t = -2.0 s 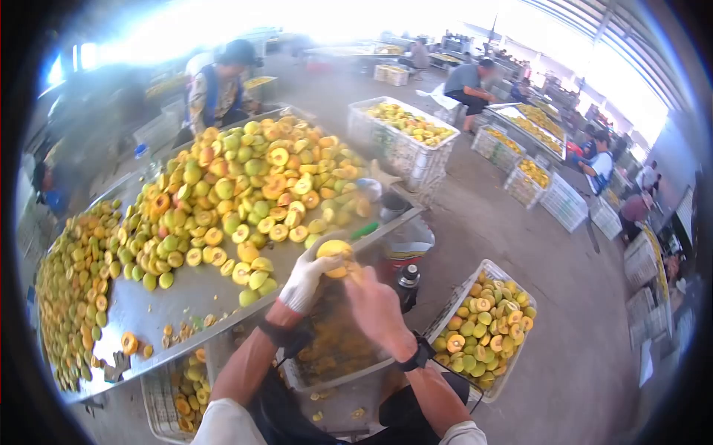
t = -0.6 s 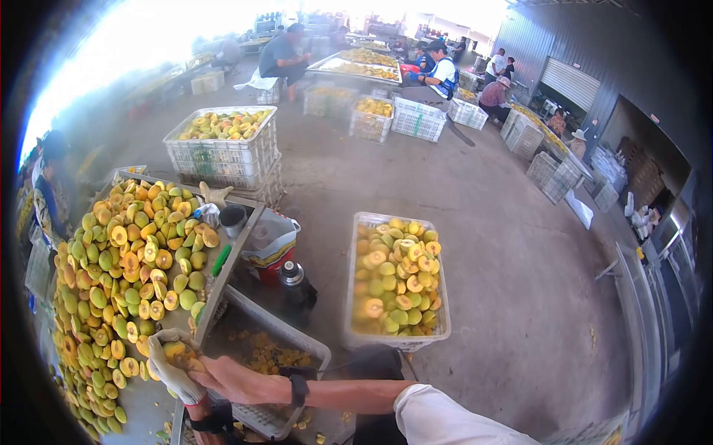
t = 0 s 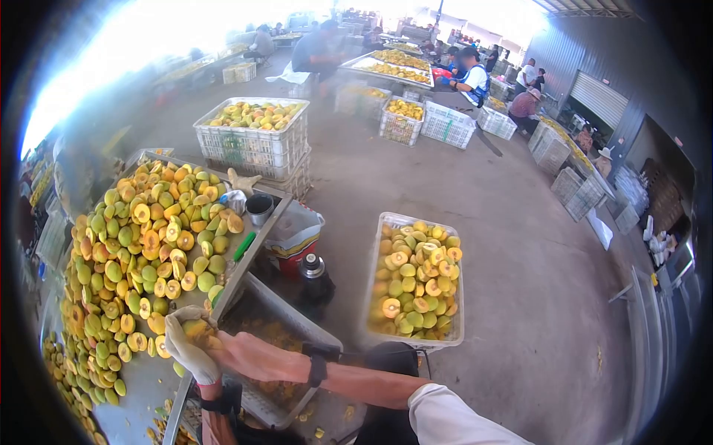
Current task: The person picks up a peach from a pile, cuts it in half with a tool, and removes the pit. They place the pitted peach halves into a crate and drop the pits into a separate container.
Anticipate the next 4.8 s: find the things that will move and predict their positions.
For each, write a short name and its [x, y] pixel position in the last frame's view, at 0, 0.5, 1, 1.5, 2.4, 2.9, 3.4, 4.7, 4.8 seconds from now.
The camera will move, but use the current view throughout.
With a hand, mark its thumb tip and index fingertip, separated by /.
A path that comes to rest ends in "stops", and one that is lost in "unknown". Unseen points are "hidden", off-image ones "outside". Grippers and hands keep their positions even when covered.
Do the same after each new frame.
metal pitting tool: hidden [221, 346] hidden hidden [216, 344] [230, 362] [273, 368] [313, 365] [318, 372]
yellow peach half: [198, 332] [204, 338] [200, 335] [202, 330] [203, 328] [185, 341] hidden hidden hidden
left hand: [166, 318]/[193, 315] [177, 316]/[207, 325] [169, 313]/[198, 319] [169, 312]/[202, 315] [170, 307]/[200, 311] [150, 332]/[176, 320] outside [163, 319]/[159, 320] [166, 325]/[164, 323]
right hand: [216, 353]/[216, 346] [219, 362]/[221, 358] [215, 353]/[218, 356] [214, 352]/[218, 353] [220, 359]/[222, 355] [242, 377]/[249, 364] [288, 379]/[293, 372] [312, 378]/[318, 369] [314, 377]/[319, 369]

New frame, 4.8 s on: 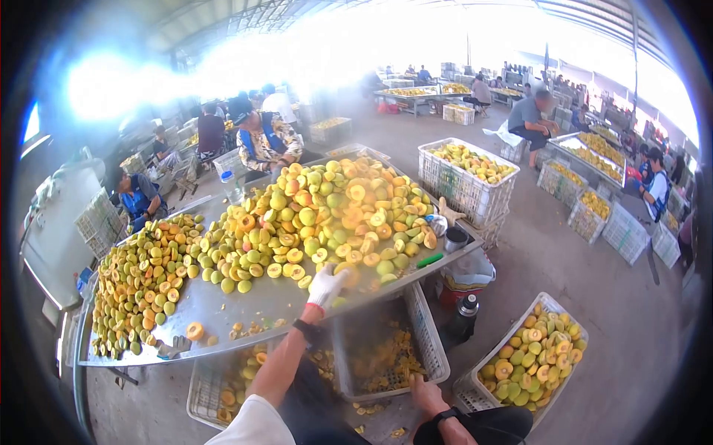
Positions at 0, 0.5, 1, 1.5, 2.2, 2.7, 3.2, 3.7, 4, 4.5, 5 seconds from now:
metal pitting tool: [418, 378] [415, 352] [383, 302] [383, 309] hidden hidden hidden hidden hidden [389, 324] [383, 320]
yellow peach half: [345, 275] [336, 296] [364, 298] [369, 301] [371, 301] [380, 304] [382, 301] [388, 307] [390, 308] [338, 289] hidden
left hand: [347, 271]/[342, 269] [335, 290]/[348, 294] [347, 283]/[365, 283] [358, 285]/[376, 289] [364, 286]/[382, 297] [373, 286]/[390, 300] [369, 282]/[390, 293] [387, 287]/[401, 302] [389, 290]/[402, 306] [323, 272]/[343, 277] [255, 330]/[251, 329]
right hand: [412, 380]/[420, 377] [412, 358]/[419, 353] [382, 311]/[390, 304] [379, 315]/[390, 316] [371, 324]/[379, 325] [381, 321]/[384, 340] [383, 336]/[386, 319] [383, 323]/[393, 336] [389, 320]/[396, 340] [388, 328]/[388, 350] [381, 329]/[381, 342]

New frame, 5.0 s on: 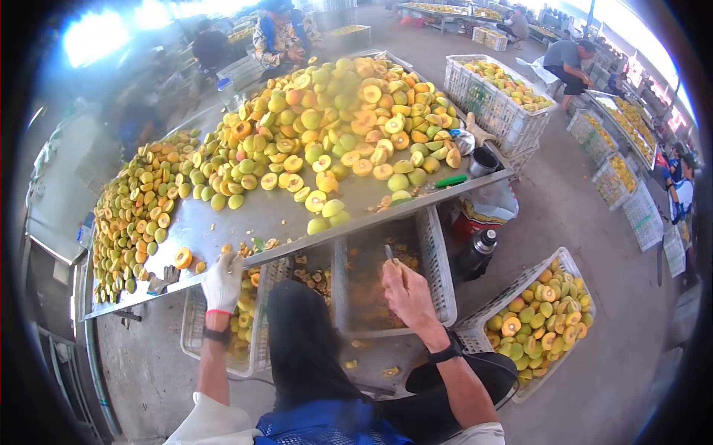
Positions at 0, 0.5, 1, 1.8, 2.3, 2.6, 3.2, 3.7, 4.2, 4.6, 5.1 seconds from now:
metal pitting tool: [390, 256] [387, 256] [391, 244] hidden hidden [383, 262] [377, 255] [380, 254] [384, 240] [395, 238] hidden
yellow-green peach half: [333, 207] [337, 205] [363, 217] [381, 234] [389, 244] [360, 219] hidden hidden hidden hidden hidden
yellow peach half: [316, 201] [316, 201] [316, 201] [316, 201] [316, 201] [316, 201] [316, 201] [322, 204] [369, 228] [379, 226] [367, 228]
left hand: [237, 259]/[234, 256] [336, 211]/[340, 197] [360, 214]/[370, 206] [357, 207]/[390, 225] [380, 207]/[407, 237] [328, 193]/[360, 203] [266, 217]/[264, 216] [328, 206]/[321, 195] [377, 236]/[381, 217] [384, 233]/[396, 215] [352, 204]/[376, 216]
right hand: [386, 268]/[384, 284] [385, 264]/[387, 278] [383, 257]/[397, 260] [377, 260]/[392, 264] [389, 261]/[394, 289] [382, 264]/[382, 292] [375, 264]/[376, 282] [378, 262]/[386, 276] [377, 256]/[390, 260] [383, 250]/[395, 255] [365, 249]/[377, 251]

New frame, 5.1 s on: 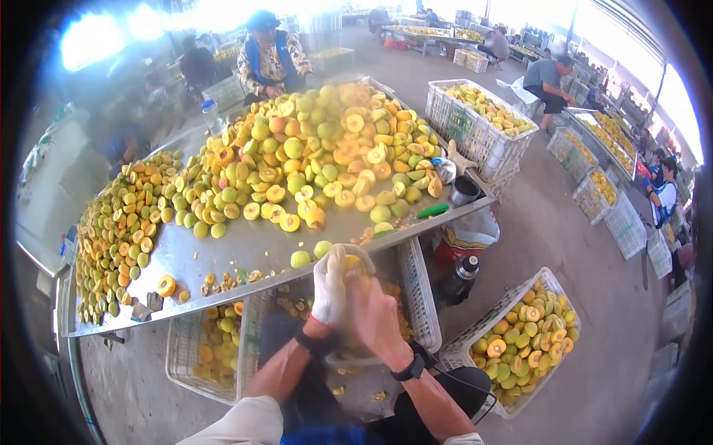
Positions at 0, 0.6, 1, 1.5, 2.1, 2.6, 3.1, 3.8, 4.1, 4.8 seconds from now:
metal pitting tool: hidden hidden hidden [372, 296] [361, 294] [382, 277] [406, 276] [384, 277] stops
yellow peach half: [352, 266] [358, 289] [368, 297] [265, 281] hidden hidden hidden hidden hidden hidden
yellow peach half: hidden hidden hidden hidden hidden hidden [359, 208] [365, 260] [369, 262] [371, 262]
left hand: [338, 244]/[361, 254] [349, 265]/[369, 280] [364, 269]/[380, 290] [241, 248]/[277, 257] [261, 248]/[258, 245] [348, 200]/[344, 191] [368, 217]/[362, 207] [343, 234]/[370, 247] [344, 232]/[377, 248] [349, 233]/[384, 250]
right hand: [351, 287]/[362, 288] [354, 309]/[358, 310] [359, 313]/[367, 338] [376, 301]/[368, 334] [362, 302]/[363, 327] [378, 290]/[377, 311] [402, 284]/[395, 304] [380, 287]/[391, 293] [373, 288]/[384, 290] [374, 285]/[387, 286]

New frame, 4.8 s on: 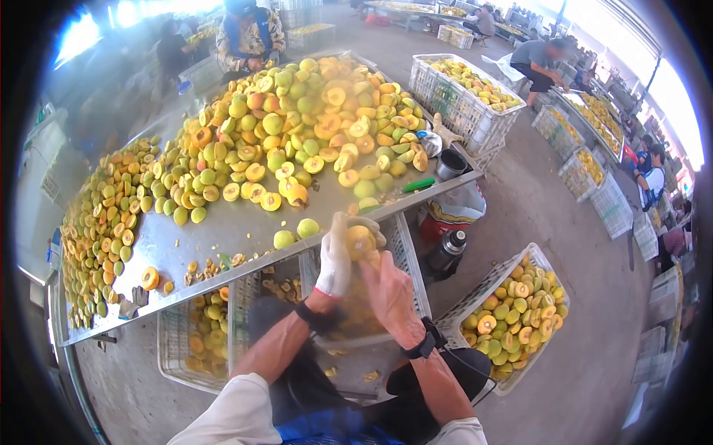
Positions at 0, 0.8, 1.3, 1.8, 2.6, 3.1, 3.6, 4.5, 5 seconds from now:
metal pitting tool: [371, 257] [372, 269] [373, 277] [355, 305] [369, 283] [360, 255] [359, 254] [383, 240] [372, 248]
yellow peach half: [359, 241] [369, 260] [340, 229] hidden hidden hidden hidden hidden hidden
orange peach half: [294, 192] [294, 192] [294, 192] [294, 192] [301, 186] [327, 219] [347, 235] [374, 235] [354, 240]
left hand: [334, 211]/[372, 227] [362, 230]/[381, 252] [321, 203]/[350, 220] [199, 292]/[196, 296] [300, 201]/[306, 184] [311, 209]/[334, 215] [327, 212]/[351, 215] [349, 224]/[371, 221] [338, 221]/[362, 222]
right hand: [362, 265]/[376, 265] [363, 280]/[371, 300] [374, 278]/[370, 308] [354, 316]/[362, 315] [369, 295]/[375, 279] [358, 269]/[364, 259] [355, 264]/[370, 259] [361, 248]/[380, 229] [368, 258]/[381, 256]

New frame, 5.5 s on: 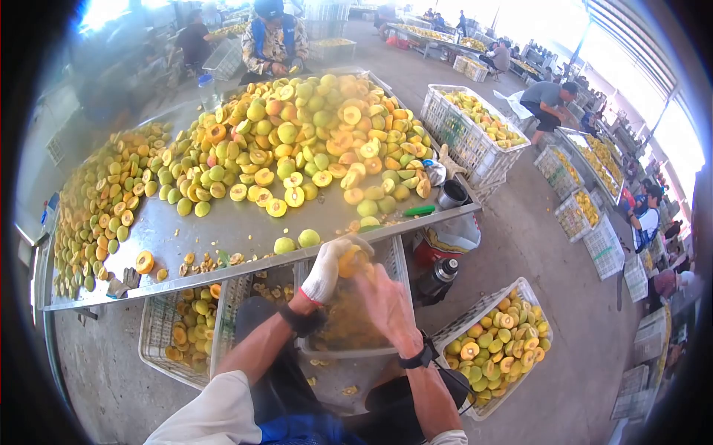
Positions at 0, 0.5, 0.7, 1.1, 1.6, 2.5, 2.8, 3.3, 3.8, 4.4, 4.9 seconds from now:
metal pitting tool: [362, 266] hidden hidden hidden hidden [347, 306] [351, 298] [369, 270] [380, 268] hidden hidden
orange peach half: [352, 260] [350, 260] [352, 261] [359, 263] [373, 266] hidden hidden hidden hidden hidden hidden
green-skinned peach half: [284, 247] [284, 247] [284, 247] [284, 247] [284, 247] [284, 247] [296, 237] [352, 246] [374, 256] [367, 272] [361, 280]
left hand: [346, 241]/[366, 248] [345, 236]/[360, 262] [346, 233]/[363, 258] [346, 235]/[367, 260] [362, 234]/[377, 262] [284, 243]/[292, 230] [314, 243]/[325, 231] [348, 245]/[368, 237] [365, 246]/[386, 236] [367, 242]/[380, 272] [362, 249]/[372, 281]
right hand: [360, 277]/[374, 280] [348, 285]/[361, 286] [349, 288]/[359, 287] [348, 287]/[351, 297] [362, 284]/[363, 312] [345, 314]/[352, 319] [349, 306]/[355, 310] [365, 284]/[374, 288] [371, 276]/[381, 281] [362, 292]/[364, 305] [352, 297]/[356, 316]

